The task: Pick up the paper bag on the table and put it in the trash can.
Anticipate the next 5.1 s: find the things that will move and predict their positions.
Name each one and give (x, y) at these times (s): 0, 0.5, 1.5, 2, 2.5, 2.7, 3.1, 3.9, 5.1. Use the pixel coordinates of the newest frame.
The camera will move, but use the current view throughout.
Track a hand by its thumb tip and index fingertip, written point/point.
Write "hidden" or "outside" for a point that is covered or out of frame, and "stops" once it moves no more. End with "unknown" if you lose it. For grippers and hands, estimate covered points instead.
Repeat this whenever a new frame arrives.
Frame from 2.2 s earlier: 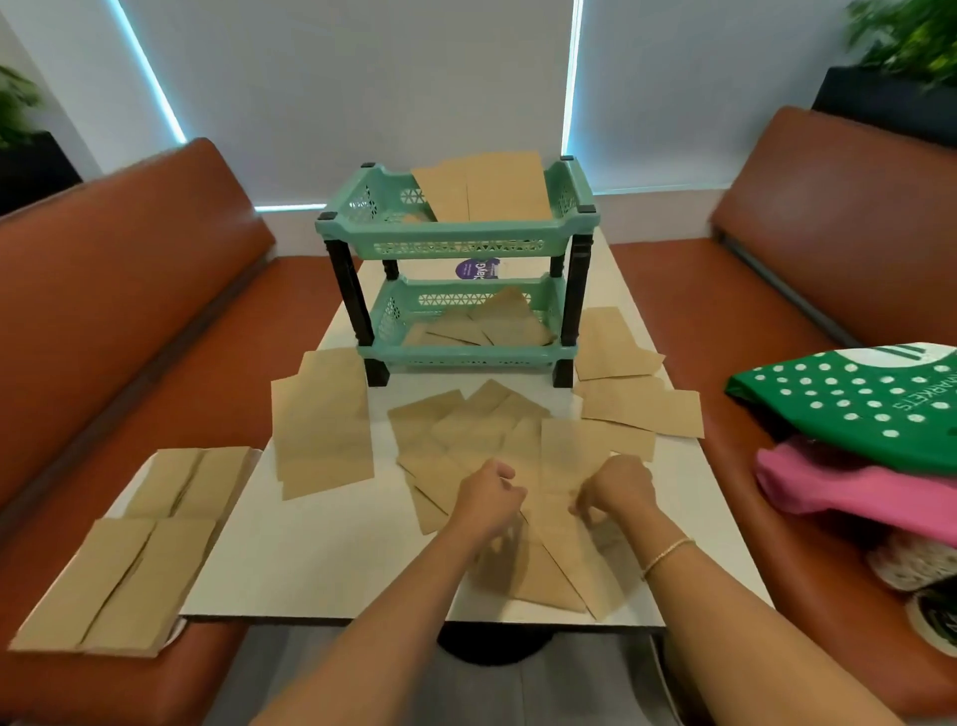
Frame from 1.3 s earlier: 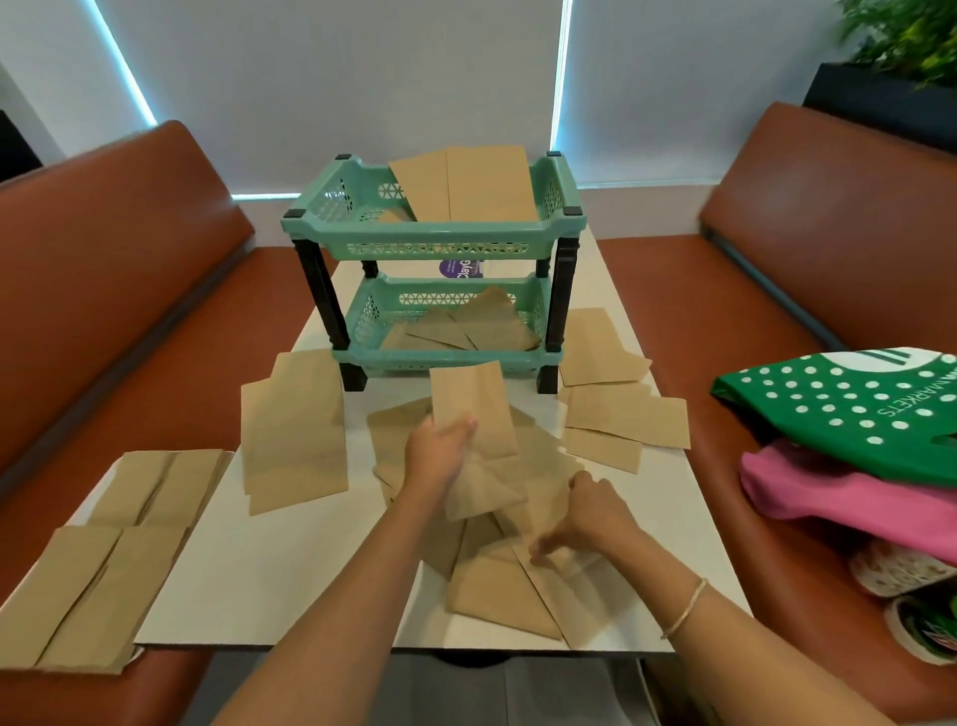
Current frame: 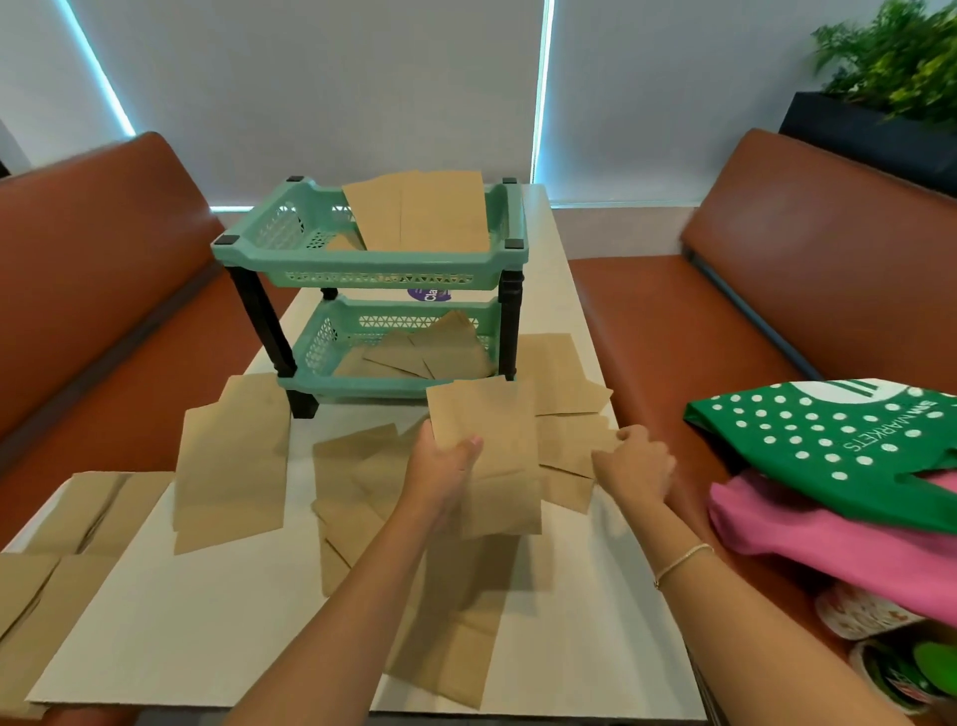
stack of small brown paper bags: (487, 454) (501, 437) (498, 422) (463, 424) (470, 416) (487, 416) (454, 411) (437, 425) (779, 516)
left hand: (477, 434)/(462, 416) (488, 417)/(475, 404) (488, 406)/(472, 388) (455, 406)/(433, 395) (463, 399)/(448, 387) (478, 408)/(453, 395) (452, 406)/(442, 397) (438, 418)/(429, 405) (726, 485)/(677, 461)
right hand: (598, 452)/(619, 438) (615, 457)/(631, 446) (560, 358)/(560, 379) (541, 471)/(589, 454) (568, 424)/(568, 422) (534, 417)/(524, 412) (508, 389)/(483, 415) (549, 485)/(605, 480) (748, 520)/(752, 491)

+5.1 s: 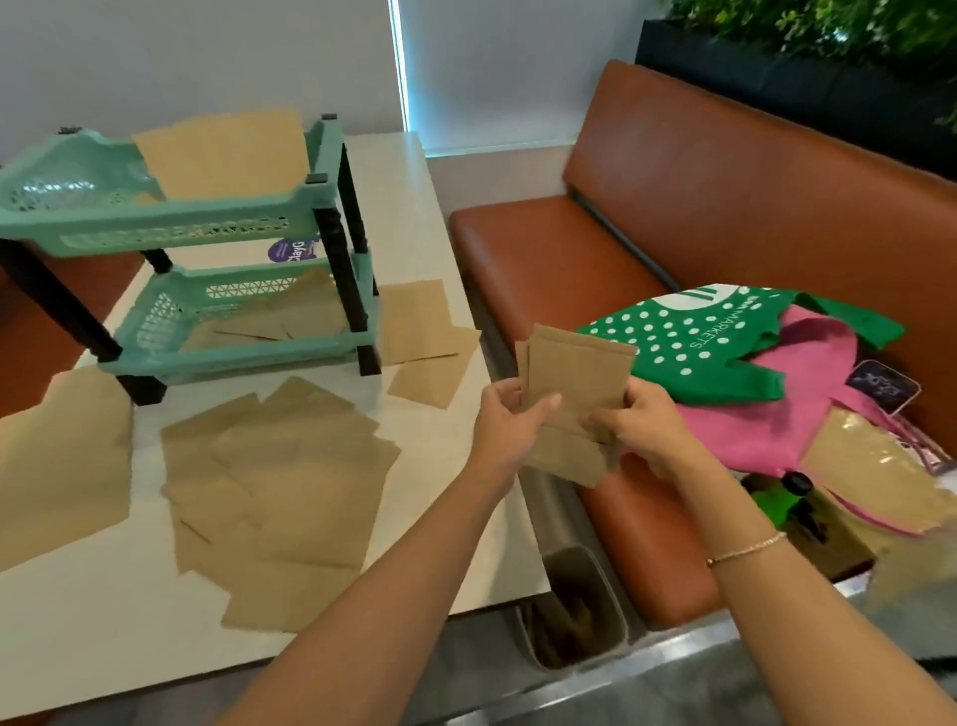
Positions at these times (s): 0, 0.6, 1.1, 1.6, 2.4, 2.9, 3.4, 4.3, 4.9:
stack of small brown paper bags: (574, 403) (613, 528) (604, 595) (604, 595) (604, 595) (604, 595) (604, 595) (604, 595) hidden
small brown paper bag: (435, 371) (435, 371) (435, 371) (435, 371) (475, 358) (487, 300) (495, 337) (620, 509) (590, 608)
brown paper bag: (414, 320) (414, 320) (414, 320) (414, 320) (420, 327) (436, 354) (479, 387) (622, 516) (590, 608)
left hand: (557, 391)/(523, 379) (609, 415)/(607, 407) (587, 388)/(589, 381) (438, 372)/(439, 367) (452, 357)/(437, 332) (455, 358)/(417, 349) (453, 358)/(460, 361) (597, 431)/(560, 406) (613, 441)/(597, 422)
right hand: (580, 418)/(578, 391) (626, 556)/(623, 547) (591, 435)/(585, 427) (445, 369)/(490, 358) (486, 373)/(501, 368) (505, 316)/(503, 318) (500, 344)/(503, 351) (634, 511)/(626, 514) (613, 582)/(605, 576)

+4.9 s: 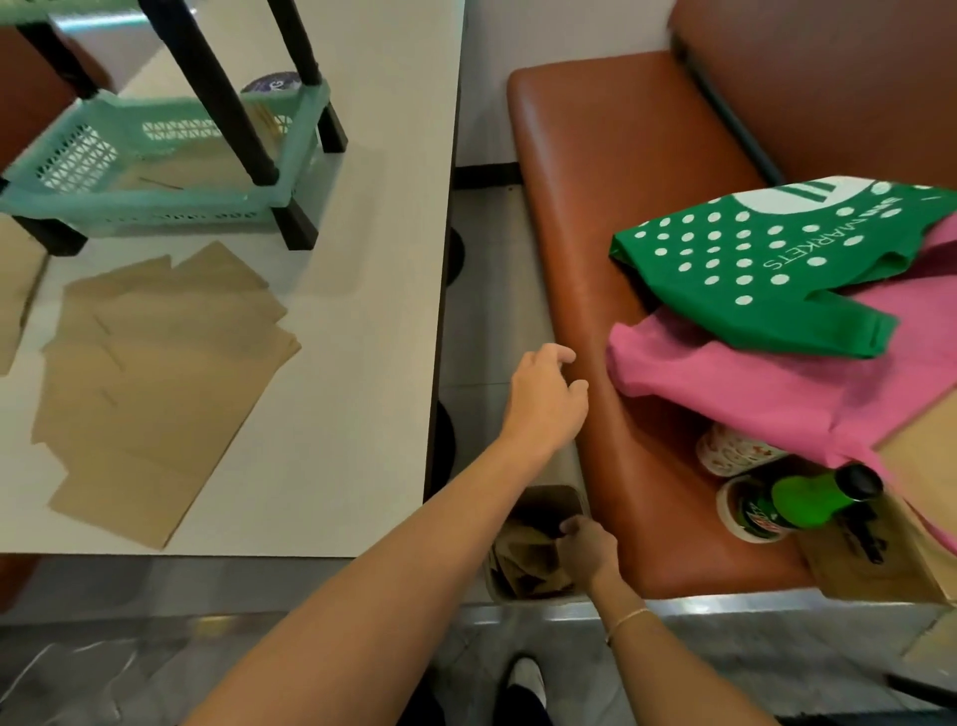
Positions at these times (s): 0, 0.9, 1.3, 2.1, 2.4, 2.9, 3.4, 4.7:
stack of brown paper bags: (167, 404) (167, 404) (235, 421) (228, 404) (194, 399) (139, 344) (68, 305) outside
left hand: (580, 374)/(569, 345) (194, 256)/(205, 238) (131, 338)/(146, 318) (164, 344)/(146, 317) (140, 303)/(125, 312) (5, 264)/(18, 253) outside/(11, 243) outside
right hand: (564, 537)/(561, 526) (226, 344)/(290, 311) (245, 354)/(274, 324) (241, 299)/(239, 300) (226, 275)/(228, 278) (191, 278)/(262, 271) (50, 247)/(83, 230) outside

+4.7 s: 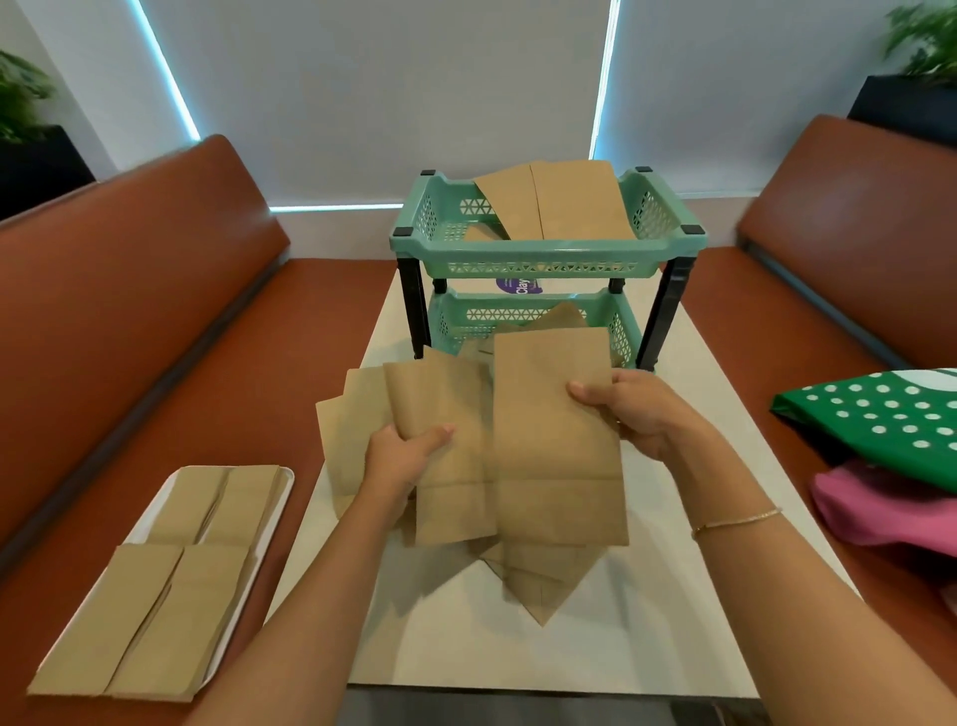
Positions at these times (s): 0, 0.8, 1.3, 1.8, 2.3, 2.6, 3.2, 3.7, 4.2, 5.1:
stack of brown paper bags: (501, 446) (439, 454) (433, 446) (519, 434) (947, 474) outside (942, 670) outside hidden hidden
left hand: (454, 426)/(428, 420) (421, 436)/(407, 419) (414, 427)/(399, 413) (500, 417)/(477, 395) (817, 446)/(746, 407) (949, 501)/(885, 459) (955, 581)/(925, 561) outside/(942, 526) (680, 469)/(662, 450) (452, 456)/(427, 446)
right hand: (560, 389)/(562, 389) (524, 498)/(589, 469) (536, 435)/(543, 372) (536, 402)/(549, 372) (857, 451)/(867, 419) outside (908, 673)/(903, 660) (918, 562)/(902, 541) (664, 499)/(674, 464) (539, 494)/(553, 472)

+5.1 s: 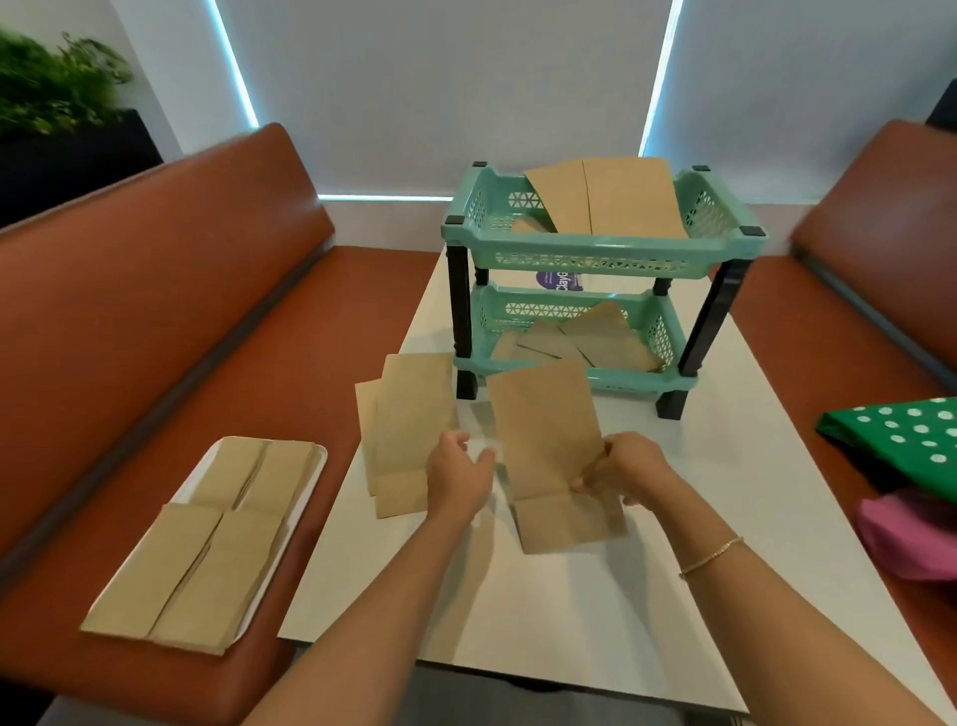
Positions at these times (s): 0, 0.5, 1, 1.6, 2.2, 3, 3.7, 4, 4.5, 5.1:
stack of brown paper bags: (410, 427) (428, 436) (459, 424) (433, 413) (501, 447) (484, 427) (496, 431) (479, 418) (471, 411) (761, 431)
left hand: (487, 443)/(462, 432) (454, 456)/(391, 434) (440, 450)/(416, 444) (411, 424)/(419, 401) (379, 441)/(360, 430) (381, 406)/(373, 402) (392, 432)/(380, 426) (378, 415)/(370, 408) (402, 423)/(422, 375) (731, 440)/(734, 412)
right hand: (572, 487)/(586, 468) (538, 428)/(536, 400) (520, 420)/(520, 407) (440, 397)/(460, 368) (518, 423)/(500, 413) (477, 412)/(491, 392) (487, 412)/(504, 390) (473, 407)/(486, 375) (462, 387)/(467, 377) (819, 460)/(808, 443)

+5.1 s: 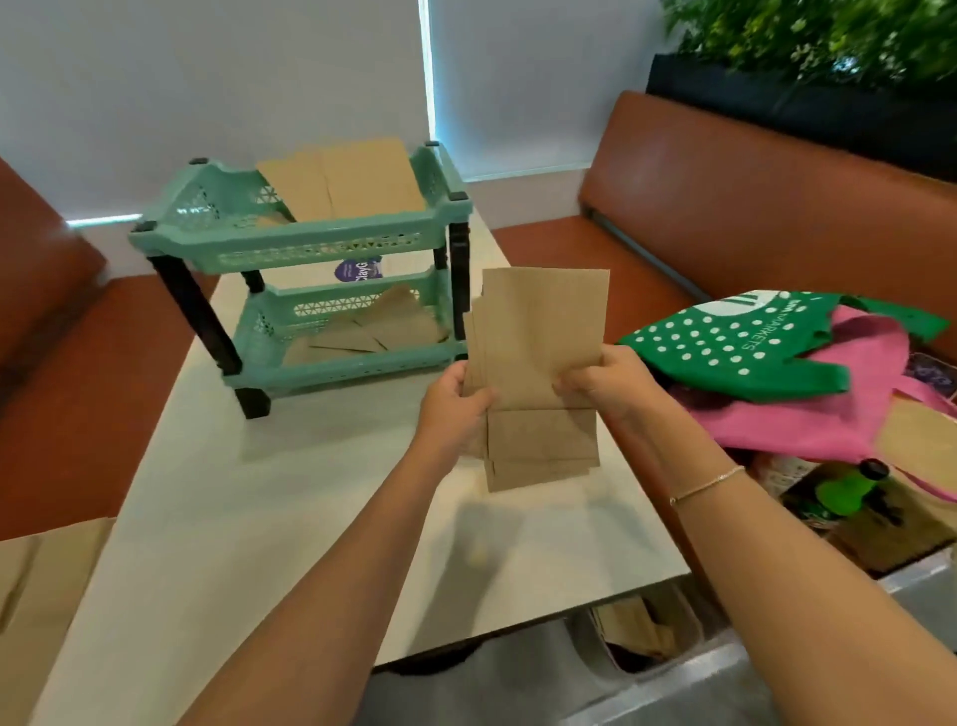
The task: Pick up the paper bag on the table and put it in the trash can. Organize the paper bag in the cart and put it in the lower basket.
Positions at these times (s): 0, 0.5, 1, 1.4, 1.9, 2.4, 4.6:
stack of brown paper bags: (538, 374) (719, 418) (683, 547) (669, 623) (669, 623) hidden hidden
left hand: (495, 390)/(494, 365) (735, 400)/(701, 377) (716, 515)/(690, 498) (718, 520)/(692, 502) (645, 393)/(623, 376) (380, 358)/(375, 350) (338, 308)/(335, 306)
right hand: (562, 388)/(555, 375) (762, 426)/(761, 417) (726, 545)/(718, 543) (717, 539)/(707, 532) (655, 382)/(639, 380) (435, 363)/(429, 357) (390, 305)/(391, 307)

